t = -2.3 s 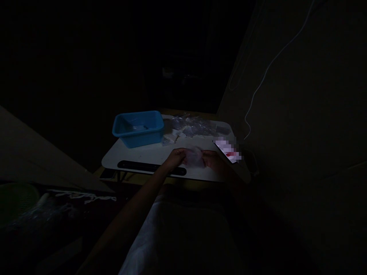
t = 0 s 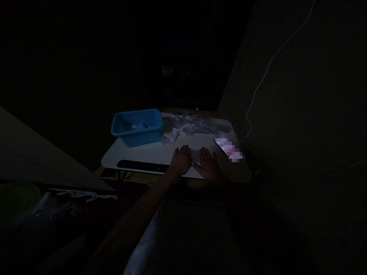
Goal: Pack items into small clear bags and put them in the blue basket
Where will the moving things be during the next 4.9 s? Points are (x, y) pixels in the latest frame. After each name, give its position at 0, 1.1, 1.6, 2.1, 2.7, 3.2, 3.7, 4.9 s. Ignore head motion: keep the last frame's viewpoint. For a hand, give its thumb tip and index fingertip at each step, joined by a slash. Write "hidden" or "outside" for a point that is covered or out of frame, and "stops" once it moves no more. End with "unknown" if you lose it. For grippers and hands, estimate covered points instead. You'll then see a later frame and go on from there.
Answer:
left hand: (190, 158)/(190, 149) (195, 157)/(196, 149) (205, 159)/(201, 151) stops

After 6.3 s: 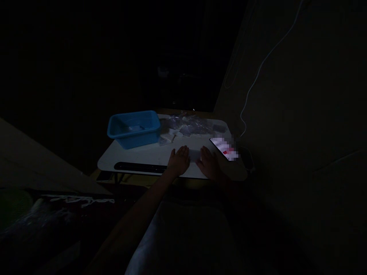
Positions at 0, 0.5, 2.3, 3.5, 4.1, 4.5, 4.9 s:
left hand: (189, 157)/(189, 149) (188, 159)/(189, 149) (189, 158)/(188, 147) (185, 154)/(187, 154) (183, 153)/(184, 153) (183, 154)/(184, 154) (184, 151)/(185, 155)

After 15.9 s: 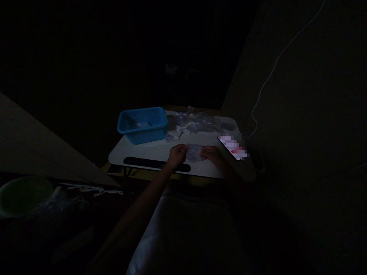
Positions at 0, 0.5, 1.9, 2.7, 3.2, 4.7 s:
small clear plastic bag: (194, 153) (195, 151) (196, 149) (195, 148) (197, 146) (195, 144)

